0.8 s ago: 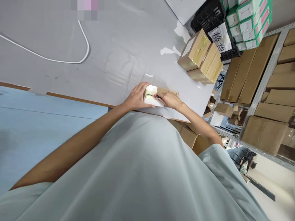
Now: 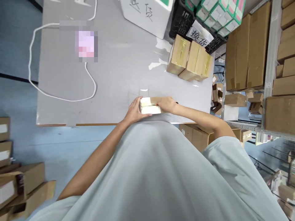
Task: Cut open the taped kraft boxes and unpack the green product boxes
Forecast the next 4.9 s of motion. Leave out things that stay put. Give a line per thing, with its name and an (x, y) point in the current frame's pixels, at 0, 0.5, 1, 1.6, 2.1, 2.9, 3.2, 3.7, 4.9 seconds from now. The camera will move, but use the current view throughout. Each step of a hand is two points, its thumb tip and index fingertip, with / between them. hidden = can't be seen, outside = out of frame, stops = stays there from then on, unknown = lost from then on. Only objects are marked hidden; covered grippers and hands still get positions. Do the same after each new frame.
taped kraft box with label and handwriting: (154, 105) (159, 106) (161, 107) (167, 111) (166, 110) (165, 106) (165, 106) (163, 104) (165, 107)
red and black utility knife: (176, 103) (180, 106) (182, 110) (193, 120) (184, 114) (162, 117) (159, 115) (151, 111) (163, 120)
left hand: (152, 115)/(142, 96) (153, 116)/(144, 97) (152, 116)/(149, 96) (166, 115)/(174, 98) unknown
right hand: (162, 105)/(162, 107) (177, 107)/(177, 106) (176, 109)/(175, 108) (186, 115)/(181, 116) (179, 110)/(175, 111) (161, 116)/(160, 108) (159, 114)/(159, 107) (155, 114)/(157, 108) (165, 121)/(162, 120)

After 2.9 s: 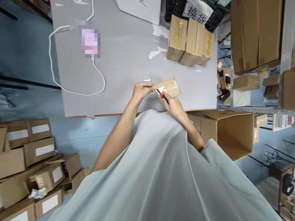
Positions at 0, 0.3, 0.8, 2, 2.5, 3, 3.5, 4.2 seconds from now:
red and black utility knife: (163, 96) (162, 96) (159, 95) (163, 102) (163, 100) (159, 97) (168, 93) (180, 87)
left hand: (156, 88)/(155, 86) (155, 88)/(155, 86) (154, 89)/(156, 87) (153, 90)/(153, 88) (153, 89)/(153, 88) (153, 90)/(153, 89) (153, 90)/(153, 89) (177, 93)/(174, 86)
right hand: (163, 99)/(162, 92) (162, 98)/(161, 91) (158, 97)/(159, 92) (169, 104)/(165, 104) (170, 105)/(165, 101) (166, 104)/(162, 102) unknown

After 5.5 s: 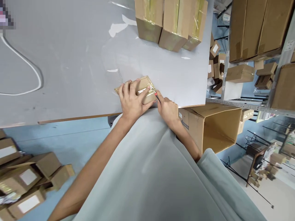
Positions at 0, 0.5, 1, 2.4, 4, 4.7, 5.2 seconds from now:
taped kraft box with label and handwriting: (139, 91) (138, 89) (138, 88) (127, 94) (144, 91) (135, 93) (143, 96)
red and black utility knife: (157, 96) (154, 91) (158, 94) (155, 93) (155, 91) (182, 88) (168, 91)
left hand: (156, 101)/(150, 87) (155, 100)/(150, 88) (154, 101)/(153, 87) (105, 102)/(100, 95) (131, 99)/(127, 92) (116, 100)/(111, 94) (128, 103)/(123, 98)
right hand: (158, 101)/(157, 90) (155, 100)/(154, 84) (158, 102)/(161, 90) (149, 88)/(153, 95) (160, 93)/(163, 92) (175, 86)/(176, 90) (157, 94)/(166, 98)

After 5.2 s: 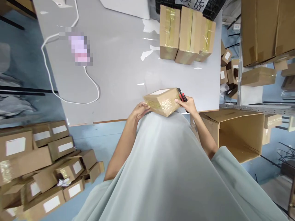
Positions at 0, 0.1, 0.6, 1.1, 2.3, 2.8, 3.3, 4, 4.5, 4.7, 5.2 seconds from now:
taped kraft box with label and handwriting: (163, 101) (167, 100) (167, 100) (167, 100) (169, 100) (169, 101) (171, 102) (170, 99) stops
red and black utility knife: (183, 96) (186, 95) (180, 96) (173, 101) hidden (158, 108) (160, 111) (185, 103) (183, 101) stops
left hand: (151, 108)/(147, 104) (158, 107)/(154, 104) (156, 101)/(150, 94) (158, 97)/(155, 95) (155, 98)/(157, 96) (156, 99)/(158, 97) (157, 99)/(157, 97) (178, 110)/(180, 99) stops
right hand: (174, 99)/(181, 102) (177, 98)/(183, 101) (176, 98)/(178, 96) (171, 104)/(170, 96) unknown

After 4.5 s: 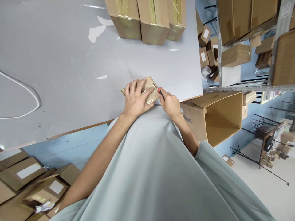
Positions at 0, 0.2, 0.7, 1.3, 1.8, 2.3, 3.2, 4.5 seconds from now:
taped kraft box with label and handwriting: (144, 91) (144, 91) (144, 91) (143, 92) (145, 92) (145, 94) (126, 92) (130, 97)
red and black utility knife: (160, 92) (160, 90) (159, 92) (155, 93) (156, 93) (164, 93) (173, 92) (173, 92)
green product box: hidden hidden hidden hidden hidden hidden (129, 92) (139, 96)
left hand: (156, 102)/(156, 91) (156, 102)/(156, 91) (157, 102)/(156, 90) (160, 102)/(157, 89) (160, 103)/(158, 90) (158, 107)/(148, 83) (122, 103)/(102, 87) (126, 93)/(133, 89)
right hand: (161, 95)/(160, 87) (161, 95)/(161, 86) (161, 95)/(160, 85) (161, 96)/(162, 90) (164, 96)/(163, 93) unknown

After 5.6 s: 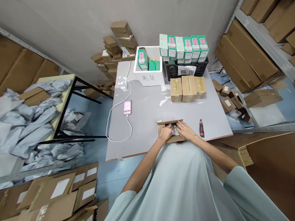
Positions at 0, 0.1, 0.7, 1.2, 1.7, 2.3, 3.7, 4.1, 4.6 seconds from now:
green product box: (175, 130) (176, 131) (178, 131) (178, 132) (170, 125) (163, 115) (175, 106) (172, 107) (170, 109)
left hand: (172, 131)/(173, 129) (173, 132)/(174, 127) (174, 135)/(177, 128) (182, 129)/(180, 125) (171, 131)/(168, 122) (147, 113)/(154, 110) (169, 129)/(161, 120) (168, 129)/(158, 122) (166, 133)/(156, 121)
right hand: (180, 131)/(176, 129) (181, 130)/(178, 128) (182, 133)/(180, 135) (182, 132)/(177, 129) (183, 118)/(176, 122) (172, 122)/(171, 109) (182, 87)/(183, 79) (180, 89)/(180, 77) (176, 94)/(181, 76)

